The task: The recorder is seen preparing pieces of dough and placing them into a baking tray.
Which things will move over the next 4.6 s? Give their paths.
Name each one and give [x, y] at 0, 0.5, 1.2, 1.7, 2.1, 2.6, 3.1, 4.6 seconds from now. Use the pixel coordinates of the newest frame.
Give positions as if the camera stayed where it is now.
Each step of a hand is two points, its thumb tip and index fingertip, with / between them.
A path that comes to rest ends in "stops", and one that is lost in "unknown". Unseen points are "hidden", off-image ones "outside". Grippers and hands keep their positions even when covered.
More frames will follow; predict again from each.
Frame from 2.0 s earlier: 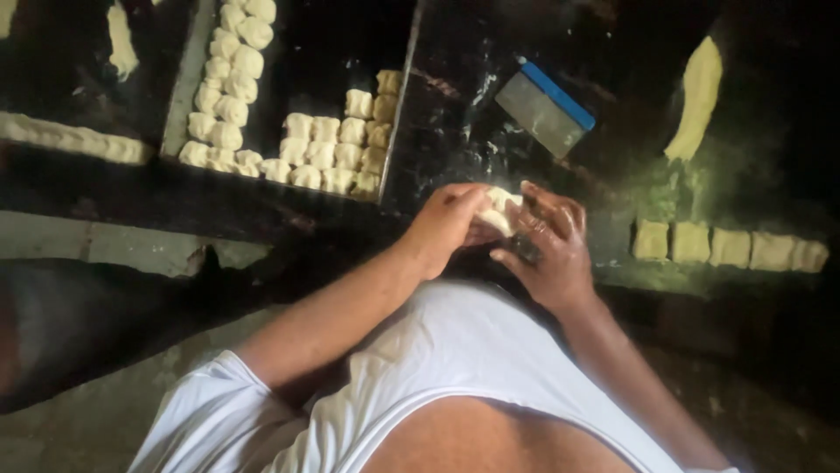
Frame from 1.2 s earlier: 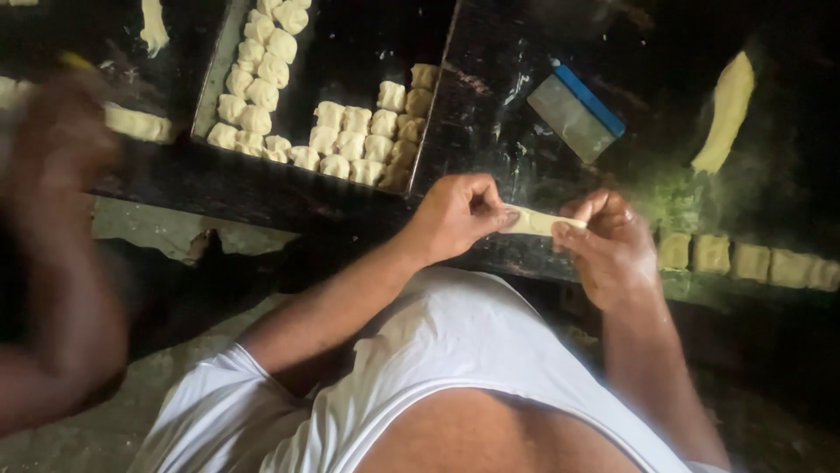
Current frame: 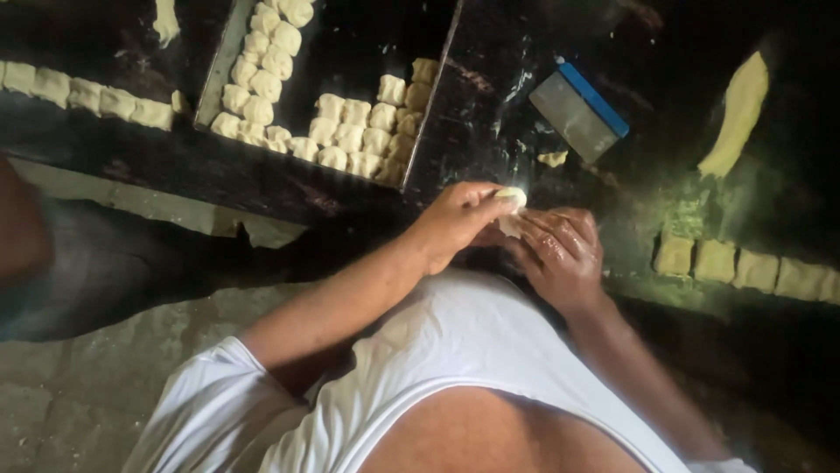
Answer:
small dough piece: [509, 205] [496, 211] [455, 193] [365, 63] [372, 63] [362, 62] [342, 46] [367, 63]
small dough piece: [673, 255] [673, 255] [673, 255] [673, 255] [673, 255] [673, 255] [673, 255] [496, 177]
left hand: [509, 209]/[522, 203] [475, 212]/[466, 151] [371, 167]/[369, 143] [343, 82]/[341, 65] [370, 55]/[371, 43] [349, 52]/[354, 52] [321, 55]/[325, 58] [488, 182]/[497, 187]
right hand: [509, 242]/[521, 226] [506, 208]/[506, 190] [460, 189]/[465, 175] [442, 63]/[428, 64] [509, 179]/[504, 167] [606, 216]/[610, 207] [650, 241]/[657, 227] [493, 192]/[512, 174]

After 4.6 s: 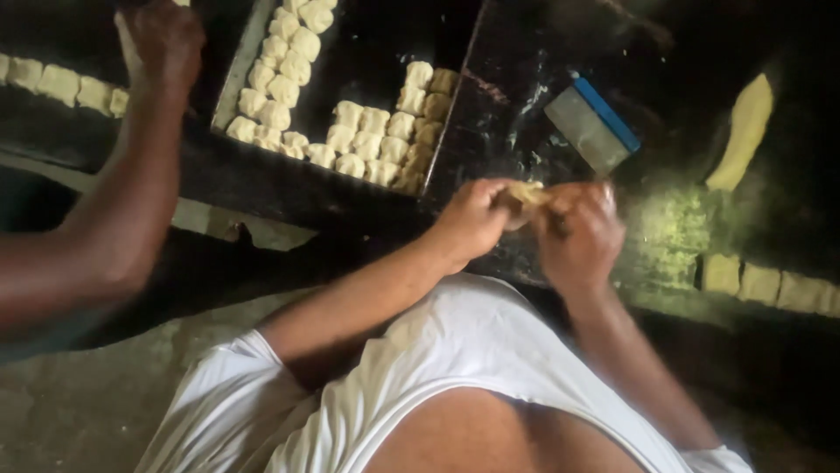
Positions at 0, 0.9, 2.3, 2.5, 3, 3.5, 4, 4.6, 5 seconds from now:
small dough piece: [525, 197] [556, 214] [484, 225] [424, 146] [327, 112] [356, 99] [352, 106] [364, 117] [364, 117]
small dough piece: [721, 273] [721, 273] [721, 273] [721, 273] [721, 273] [721, 273] [721, 273] [703, 303] [576, 257]
left hand: [518, 202]/[525, 207] [540, 235]/[544, 211] [399, 205]/[400, 181] [400, 223]/[399, 202] [381, 201]/[378, 184] [341, 96]/[360, 87] [347, 100]/[358, 94] [475, 178]/[491, 158] [559, 262]/[565, 251]
right hand: [521, 212]/[541, 195] [555, 221]/[567, 206] [495, 223]/[493, 209] [451, 143]/[456, 130] [463, 133]/[460, 125] [544, 225]/[540, 216] [660, 272]/[656, 265] [701, 317]/[714, 303] [583, 259]/[581, 241]

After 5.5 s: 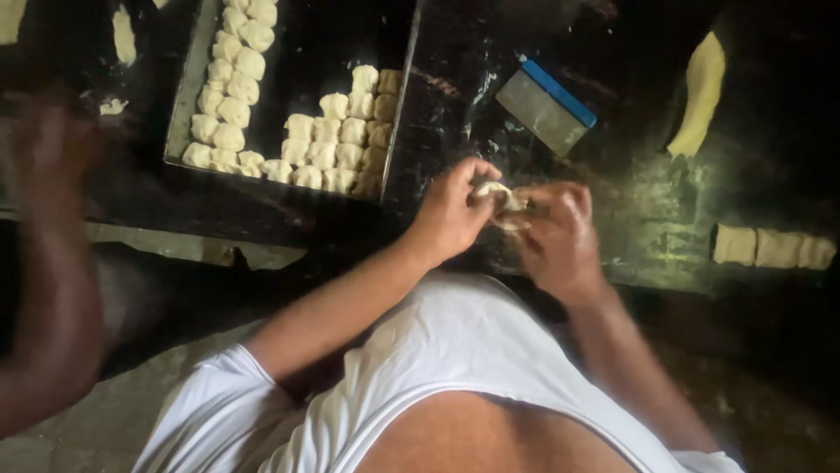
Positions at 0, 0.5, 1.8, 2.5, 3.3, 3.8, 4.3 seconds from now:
small dough piece: [500, 204] [510, 197] [449, 202] [262, 108] [280, 116] [293, 121] [293, 121]
small dough piece: [735, 244] [735, 244] [735, 244] [735, 244] [735, 244] [720, 276] [545, 255]
left hand: [498, 196]/[501, 186] [511, 218]/[514, 203] [354, 195]/[341, 157] [276, 115]/[280, 113] [312, 97]/[314, 82] [500, 232]/[508, 214] [543, 249]/[548, 247]
right hand: [518, 227]/[517, 215] [528, 200]/[534, 185] [471, 197]/[467, 184] [344, 116]/[340, 101] [553, 243]/[554, 224] [701, 277]/[721, 269] [561, 249]/[563, 232]

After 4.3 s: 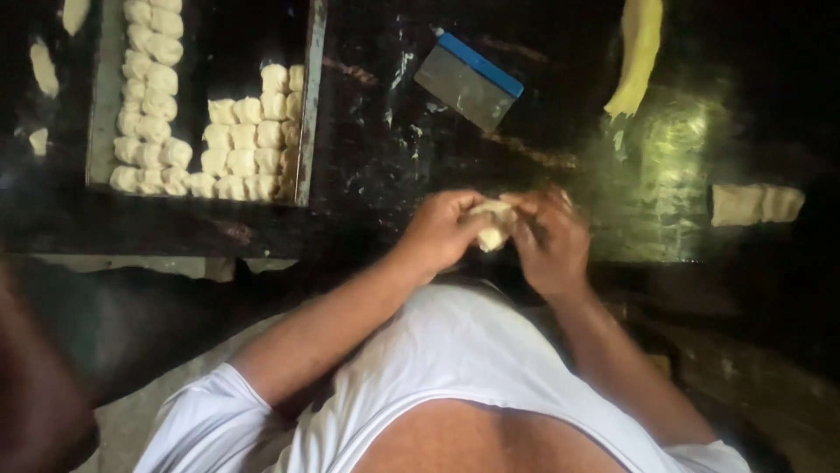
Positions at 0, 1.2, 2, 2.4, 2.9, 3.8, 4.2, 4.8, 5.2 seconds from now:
small dough piece: [491, 223] [454, 205] [441, 211] [294, 155] [273, 68] [225, 76] stops
small dough piece: [738, 204] [738, 204] [738, 204] [738, 204] [740, 204] [744, 205] [547, 241] [461, 197] [439, 205]
left hand: [490, 217]/[497, 215] [462, 199]/[475, 193] [324, 203]/[303, 160] [276, 216]/[266, 190] [272, 232]/[265, 214] [394, 193]/[399, 174] [524, 241]/[532, 199] [456, 204]/[452, 196] [441, 212]/[438, 195]
right hand: [507, 215]/[507, 198] [481, 233]/[483, 210] [479, 199]/[475, 172] [344, 137]/[348, 120] [299, 48]/[297, 41] [769, 207]/[771, 199] [568, 238]/[569, 218] [476, 197]/[477, 181] [460, 188]/[471, 175]

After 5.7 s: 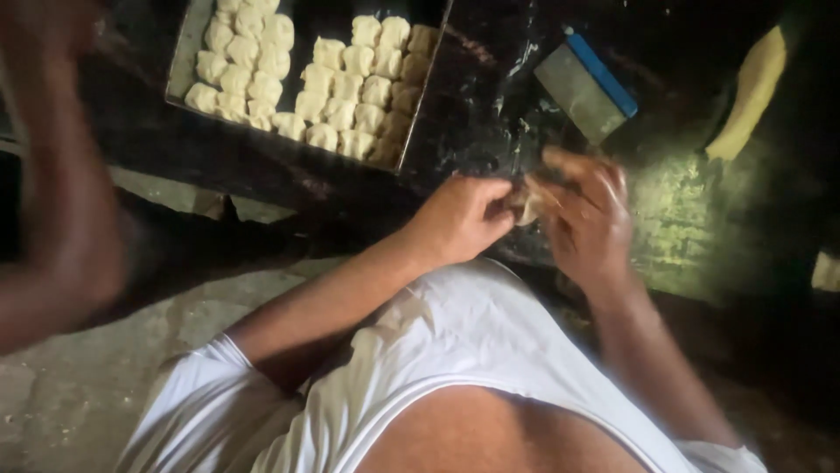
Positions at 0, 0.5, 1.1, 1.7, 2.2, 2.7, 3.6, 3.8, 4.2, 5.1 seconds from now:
small dough piece: [528, 201] [492, 188] [318, 28] [366, 63] [290, 2] stops
small dough piece: [827, 272] [827, 272] [827, 272] [827, 272] [827, 272] [673, 239] [465, 194] [453, 200] [447, 171] [494, 184]
left hand: [509, 206]/[519, 180] [416, 175]/[408, 116] [356, 210]/[350, 183] [343, 230]/[330, 199] [386, 236]/[383, 212] [501, 222]/[512, 203] [495, 199]/[490, 178] [458, 201]/[462, 184] [436, 176]/[436, 144] [465, 159]/[480, 167]
right hand: [537, 204]/[534, 193] [530, 182]/[523, 166] [386, 42]/[391, 15] [401, 54]/[398, 47] outside outside [695, 123]/[725, 116] [705, 127]/[720, 114] [613, 203]/[609, 196] [475, 202]/[477, 173]

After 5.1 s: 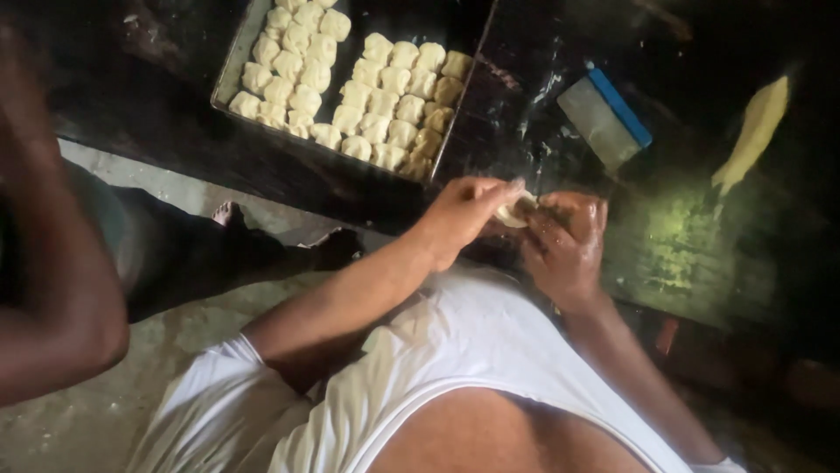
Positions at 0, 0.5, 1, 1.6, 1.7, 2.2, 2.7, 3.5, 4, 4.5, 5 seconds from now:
small dough piece: [516, 209] [525, 215] [478, 223] [517, 209] [522, 207] [536, 213] [503, 217] [359, 46] [380, 64] [398, 71] hidden
thin dough scrap: hidden hidden [569, 237] [552, 171] [552, 171] [552, 171] [552, 171] hidden hidden hidden hidden
left hand: [513, 193]/[525, 201] [527, 224]/[509, 213] [479, 216]/[463, 213] [512, 215]/[516, 194] [513, 210]/[525, 195] [513, 215]/[515, 195] [451, 177]/[449, 145] [379, 216]/[370, 194] [379, 212]/[377, 204] [379, 224]/[380, 214] [384, 223]/[379, 211]
right hand: [520, 233]/[526, 208] [546, 218]/[546, 204] [575, 195]/[578, 167] [529, 209]/[528, 199] [532, 223]/[529, 211] [536, 206]/[539, 197] [563, 190]/[542, 192] [395, 52]/[406, 36] [405, 56]/[412, 45] [437, 67]/[438, 55] [401, 90]/[400, 53]

